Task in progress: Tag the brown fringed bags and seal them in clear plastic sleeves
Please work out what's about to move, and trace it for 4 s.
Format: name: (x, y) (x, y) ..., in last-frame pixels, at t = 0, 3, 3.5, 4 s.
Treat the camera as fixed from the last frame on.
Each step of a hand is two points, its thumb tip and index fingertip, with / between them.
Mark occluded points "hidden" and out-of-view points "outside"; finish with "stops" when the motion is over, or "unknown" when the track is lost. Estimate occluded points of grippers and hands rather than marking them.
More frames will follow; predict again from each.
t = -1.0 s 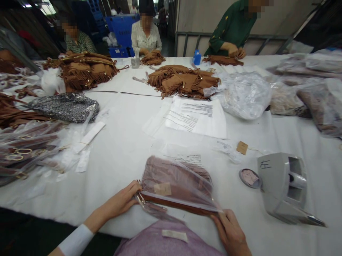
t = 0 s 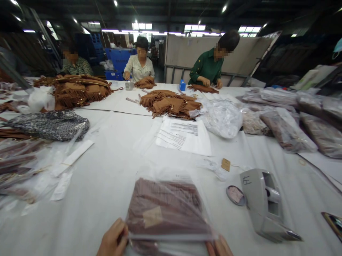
brown fringed bag: (166, 213) (158, 202) (159, 201) (157, 206)
clear plastic sleeve with printed text: (168, 206) (158, 226) (158, 223) (158, 227)
left hand: (129, 221)/(127, 227) outside unknown
right hand: (206, 221)/(202, 214) (157, 225)/(152, 211) (173, 225)/(166, 212) (145, 229)/(136, 221)

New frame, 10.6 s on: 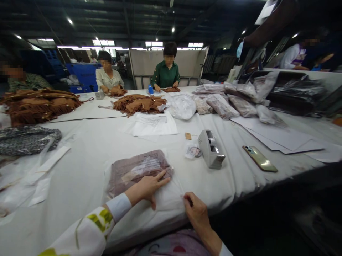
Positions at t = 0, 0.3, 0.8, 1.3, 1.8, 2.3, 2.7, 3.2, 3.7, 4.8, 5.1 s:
brown fringed bag: (139, 173) (139, 173) (139, 173) (139, 173) (139, 173) (139, 173) (139, 173) (139, 173) (143, 179) (145, 180) (143, 182)
left hand: (153, 208)/(171, 178) (154, 209)/(171, 178) (133, 208)/(135, 206) (133, 215)/(136, 196) (124, 213)/(130, 212) (124, 215)/(130, 208) (92, 220)/(112, 206) (103, 208)/(112, 208) (107, 192)/(110, 200) (109, 189)/(108, 191) (156, 200)/(161, 184)
right hand: (187, 197)/(185, 200) (191, 214)/(185, 214) (165, 201)/(156, 197) (149, 201)/(145, 196) (148, 196)/(142, 194) (147, 207)/(138, 201) (187, 192)/(177, 183) (178, 191)/(170, 190) (174, 179)/(174, 181) (173, 172)/(179, 181) (174, 173)/(178, 178)

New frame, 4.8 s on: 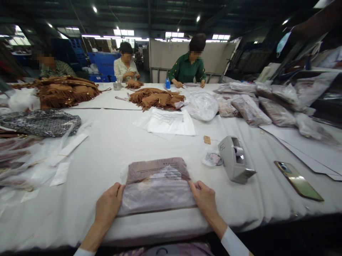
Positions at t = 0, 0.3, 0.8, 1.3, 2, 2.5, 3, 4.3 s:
piece of clear tape: hidden hidden hidden hidden (252, 181) (246, 193) (193, 194) (172, 169)
left hand: (121, 186)/(120, 188) (171, 211)/(177, 194) (179, 215)/(184, 196) stops
right hand: (190, 181)/(196, 192) (192, 181)/(195, 188) (242, 174)/(239, 172) unknown

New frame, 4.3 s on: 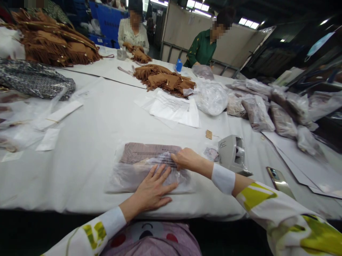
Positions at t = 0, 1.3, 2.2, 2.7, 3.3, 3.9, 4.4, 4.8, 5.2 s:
clear plastic sleeve with printed text: (150, 168) (150, 170) (150, 169) (154, 172) (152, 173) (152, 172) (153, 172) (149, 175) (149, 173)
piece of clear tape: hidden hidden hidden hidden (253, 178) (247, 193) (177, 193) (117, 178) (123, 165)
left hand: (170, 199)/(178, 183) (111, 171)/(106, 160) (146, 191)/(146, 173) (127, 191)/(135, 181) (130, 191)/(130, 173) (131, 190)/(128, 171) (122, 186)/(121, 171) (120, 184)/(117, 168) (121, 184)/(117, 167)
right hand: (178, 160)/(177, 158) (169, 167)/(172, 175) (163, 170)/(170, 173) (267, 169)/(254, 168) (259, 181)/(255, 182) (250, 190)/(244, 193) (183, 196)/(181, 197) (116, 179)/(124, 184) (129, 162)/(129, 167)

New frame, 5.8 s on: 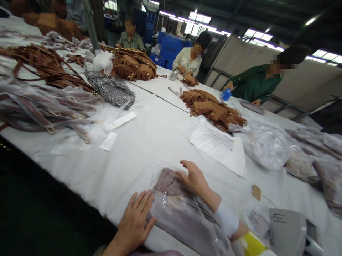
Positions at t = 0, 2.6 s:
left hand: (152, 215)/(154, 196) (193, 144)/(191, 143)
right hand: (174, 175)/(176, 165) (213, 162)/(212, 157)

